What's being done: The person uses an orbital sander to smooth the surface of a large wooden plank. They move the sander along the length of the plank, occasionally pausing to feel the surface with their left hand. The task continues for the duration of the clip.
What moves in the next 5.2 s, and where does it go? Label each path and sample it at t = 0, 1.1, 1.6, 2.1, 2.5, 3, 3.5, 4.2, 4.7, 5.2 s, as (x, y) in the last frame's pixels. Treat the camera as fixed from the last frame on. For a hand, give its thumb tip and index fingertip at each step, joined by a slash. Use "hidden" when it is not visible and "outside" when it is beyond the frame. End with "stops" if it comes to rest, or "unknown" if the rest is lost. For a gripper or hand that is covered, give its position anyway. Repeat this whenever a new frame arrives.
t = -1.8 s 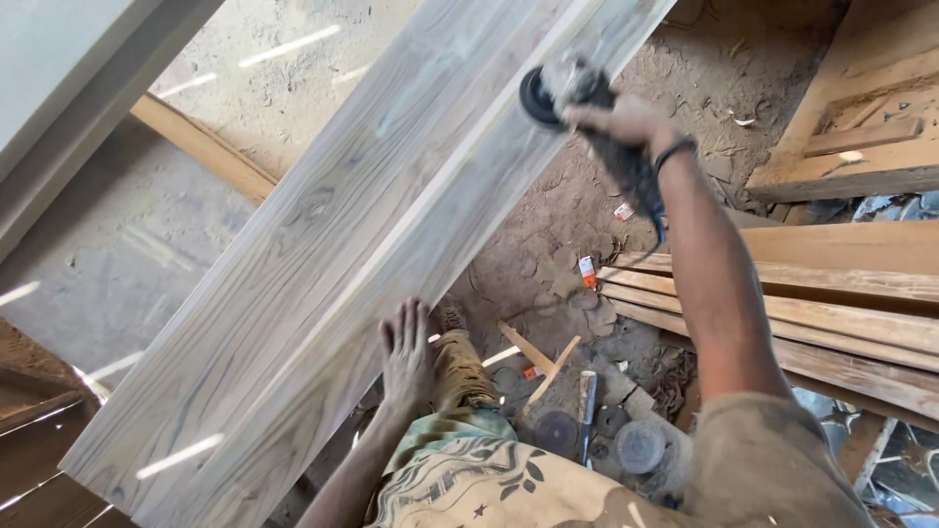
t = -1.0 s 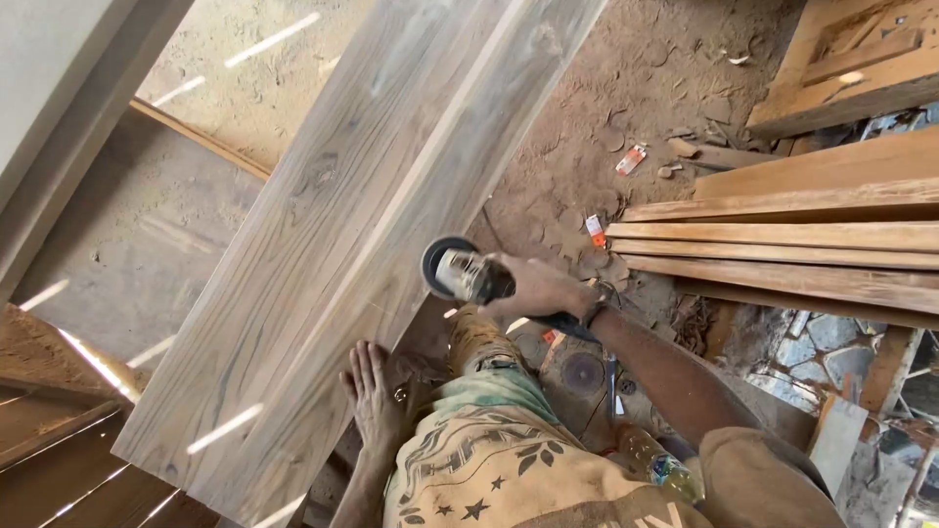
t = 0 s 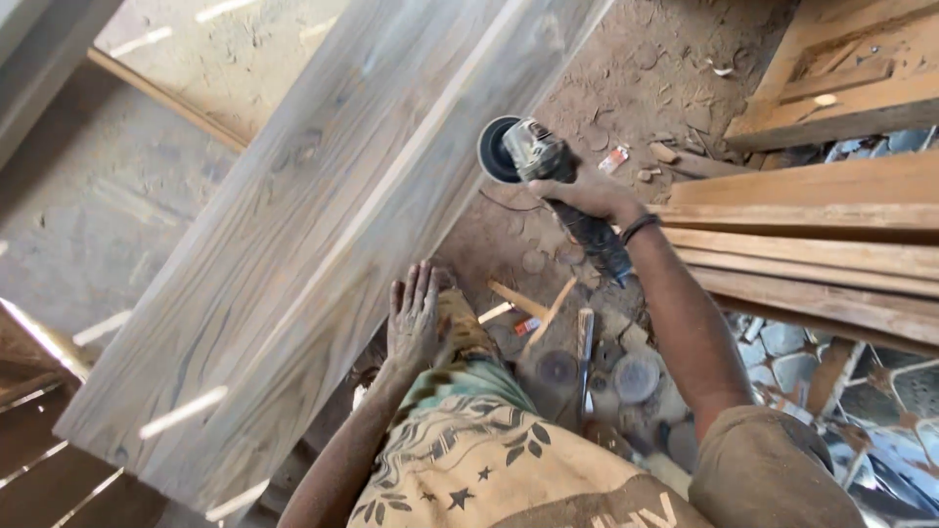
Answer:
corded disc sander: (558, 179) (276, 478) (421, 274) (386, 347) outside (213, 499) (418, 272) (210, 498) (140, 511) (303, 313)
left hand: (447, 320)/(436, 272) outside (382, 366)/(319, 331) (271, 442)/(218, 446) outside outside (324, 362)/(271, 350) outside outside (218, 413)/(171, 417)
right hand: (529, 193)/(535, 177) (271, 524)/(274, 452) (401, 302)/(419, 279) (362, 390)/(392, 341) outside outside/(210, 480) (390, 302)/(414, 274) outside/(211, 477) outside/(142, 495) (290, 342)/(298, 313)

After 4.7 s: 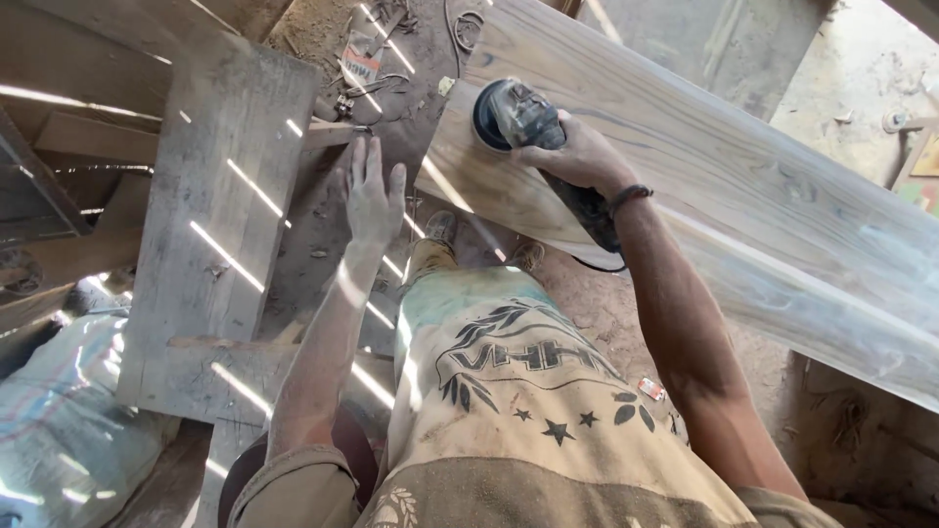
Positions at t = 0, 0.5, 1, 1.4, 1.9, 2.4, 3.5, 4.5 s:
corded disc sander: (543, 144) (739, 257) (750, 293) (526, 123) (597, 136) (838, 319) (553, 67) (917, 335)
left hand: (405, 165)/(377, 137) (571, 170)/(551, 120) (545, 167)/(526, 117) (393, 144)/(368, 124) (456, 106)/(436, 77) (657, 218)/(666, 168) (412, 140)/(387, 110) (704, 257)/(709, 218)
right hand: (506, 161)/(534, 133) (714, 250)/(720, 244) (727, 275)/(736, 281) (493, 141)/(516, 107) (579, 156)/(586, 124) (823, 305)/(817, 311) (515, 89)/(542, 60) (932, 315)/(904, 327)

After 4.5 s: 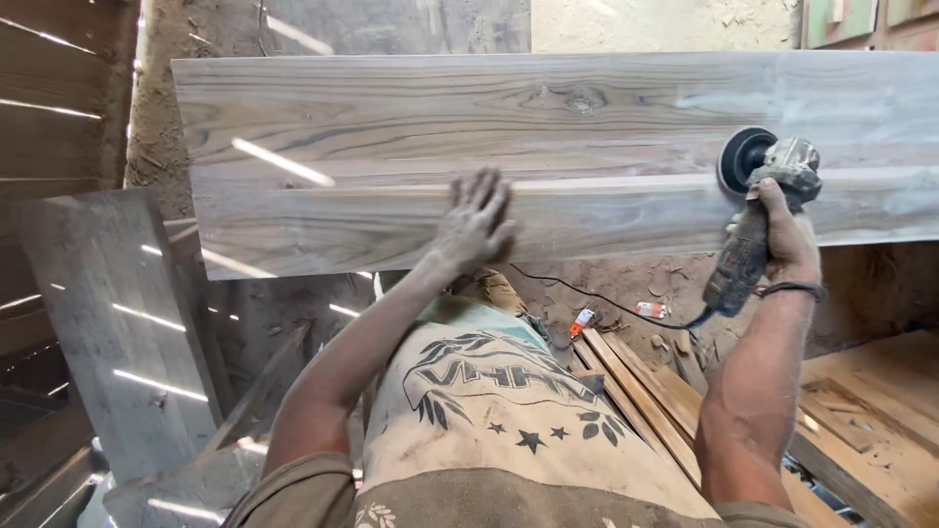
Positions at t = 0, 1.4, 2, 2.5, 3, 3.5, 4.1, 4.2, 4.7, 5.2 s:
corded disc sander: (763, 205) (925, 209) (724, 187) outside outside (676, 163) outside outside outside (692, 120)
left hand: (515, 224)/(508, 180) (645, 241)/(656, 199) (552, 158)/(529, 111) (809, 162)/(799, 107) (775, 155)/(778, 106) (533, 182)/(489, 164) (762, 140)/(758, 91) (799, 144)/(797, 95) (777, 150)/(769, 103) (504, 178)/(457, 167)
right hand: (763, 180)/(753, 200) (929, 175)/(904, 200) (711, 200)/(712, 176) outside outside (672, 184)/(660, 146) outside outside outside (681, 153)/(665, 106)

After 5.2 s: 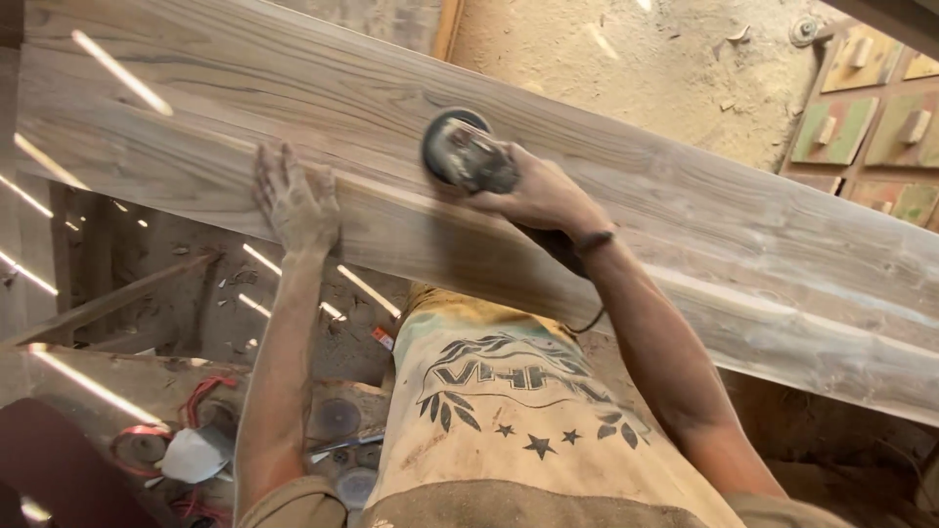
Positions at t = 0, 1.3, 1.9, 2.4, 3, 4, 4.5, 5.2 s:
corded disc sander: (496, 176) outside (674, 316) (899, 409) (601, 314) (844, 406) (897, 441) (478, 310)
left hand: (333, 170)/(287, 141) (706, 303)/(729, 266) (526, 210)/(505, 171) (716, 330)/(728, 281) (465, 276)/(450, 237) (676, 338)/(684, 294) (701, 367)/(718, 330) (345, 285)/(309, 258)
right hand: (460, 204)/(487, 153) outside/(926, 349) (654, 339)/(662, 302) (913, 386)/(882, 392) (577, 323)/(596, 291) (810, 396)/(822, 384) (911, 418)/(881, 425) (447, 336)/(475, 289)

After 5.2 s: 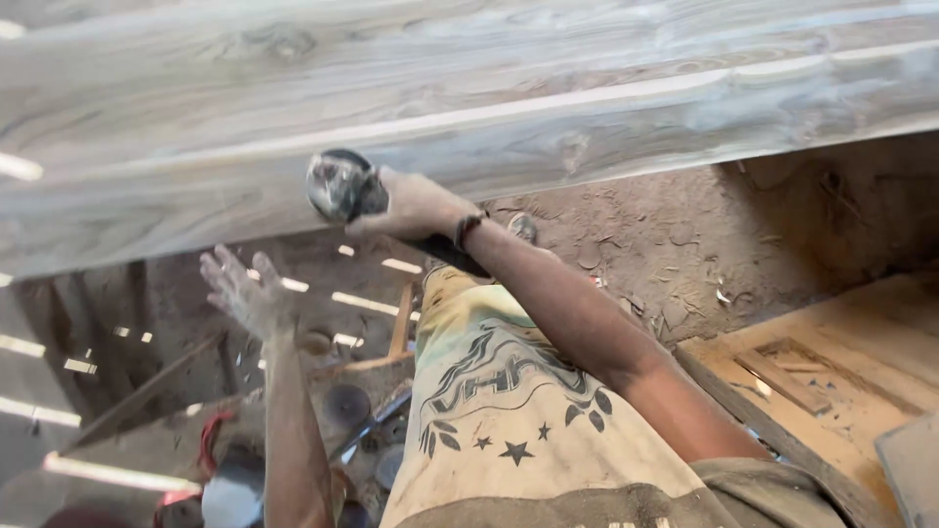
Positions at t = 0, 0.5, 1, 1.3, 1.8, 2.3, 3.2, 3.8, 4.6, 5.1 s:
corded disc sander: (374, 202) (752, 143) outside (794, 161) (743, 205) outside (887, 207) outside (860, 230) (895, 263)
left hand: (262, 256)/(220, 248) (545, 160)/(517, 120) (736, 180)/(738, 128) (598, 206)/(586, 155) (534, 235)/(500, 184) (742, 215)/(751, 162) (676, 222)/(697, 175) (898, 184)/(923, 146) (686, 175)/(704, 123) (824, 154)/(868, 108)
right hand: (342, 233)/(371, 190) (713, 146)/(736, 131) outside (771, 149)/(769, 154) (725, 221)/(722, 195) outside (877, 217)/(868, 197) outside (842, 240)/(845, 218) outside/(874, 246)

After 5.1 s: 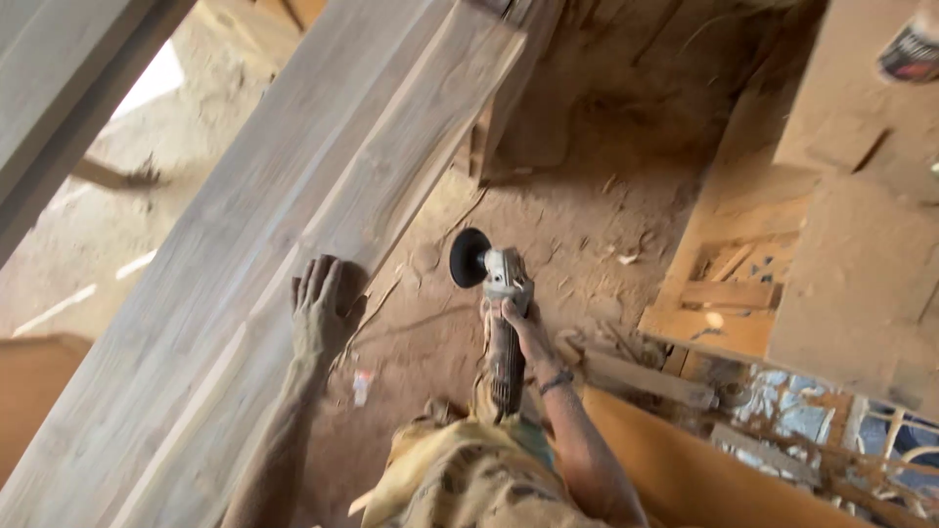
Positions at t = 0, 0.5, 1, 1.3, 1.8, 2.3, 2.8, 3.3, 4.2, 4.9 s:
corded disc sander: (502, 311) (460, 293) (427, 291) (478, 208) (508, 165) (520, 153) (425, 291) (482, 208) (434, 284) (374, 373)
left hand: (365, 301)/(340, 264) (364, 285)/(355, 248) (324, 287)/(312, 250) (322, 283)/(312, 244) (326, 279)/(315, 240) (324, 284)/(313, 245) (321, 284)/(309, 248) (325, 276)/(315, 240) (313, 284)/(307, 250) (319, 273)/(315, 239)
right hand: (481, 293)/(502, 288) (492, 270)/(448, 278) (449, 264)/(412, 275) (501, 184)/(468, 196) (530, 141)/(497, 155) (545, 122)/(510, 135) (435, 261)/(415, 266) (504, 183)/(475, 187) (456, 249)/(420, 265) (373, 346)/(366, 348)

